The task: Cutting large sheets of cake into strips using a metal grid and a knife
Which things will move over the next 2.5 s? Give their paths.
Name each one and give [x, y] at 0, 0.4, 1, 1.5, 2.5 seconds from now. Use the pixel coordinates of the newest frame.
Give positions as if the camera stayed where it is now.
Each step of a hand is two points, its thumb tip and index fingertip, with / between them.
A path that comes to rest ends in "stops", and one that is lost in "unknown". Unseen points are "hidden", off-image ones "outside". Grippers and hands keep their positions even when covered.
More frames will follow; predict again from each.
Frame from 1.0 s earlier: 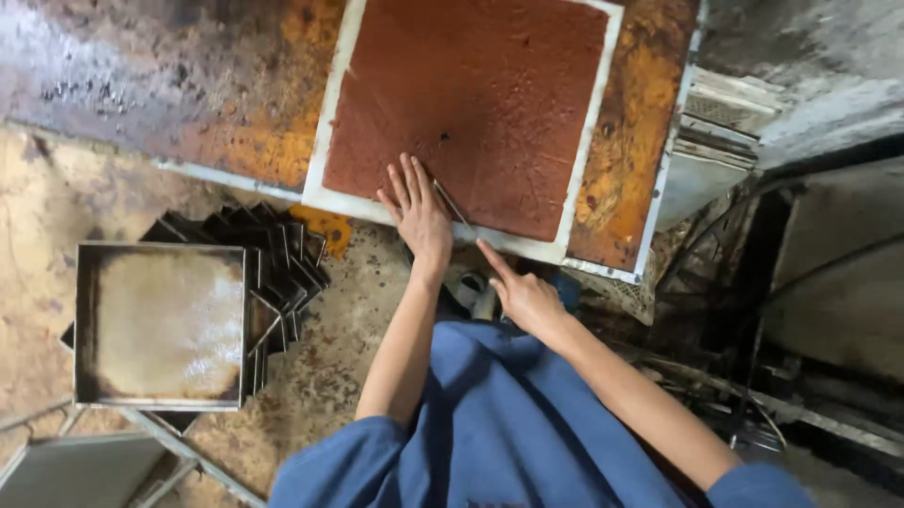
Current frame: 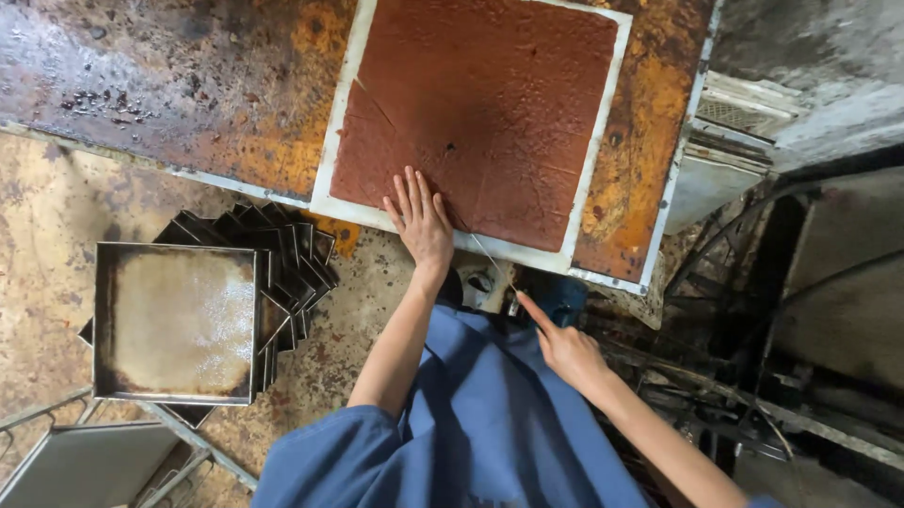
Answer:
thin-bladed cutting knife: [500, 272] [513, 203] [382, 60] [384, 64] [399, 90]
left hand: [437, 194]/[420, 171] [338, 100]/[312, 77] [382, 63]/[362, 36] [378, 64]/[361, 39] [406, 99]/[386, 71]
right hand: [539, 335]/[520, 297] [522, 264]/[530, 213] [400, 100]/[387, 68] [404, 111]/[389, 64] [418, 137]/[403, 88]

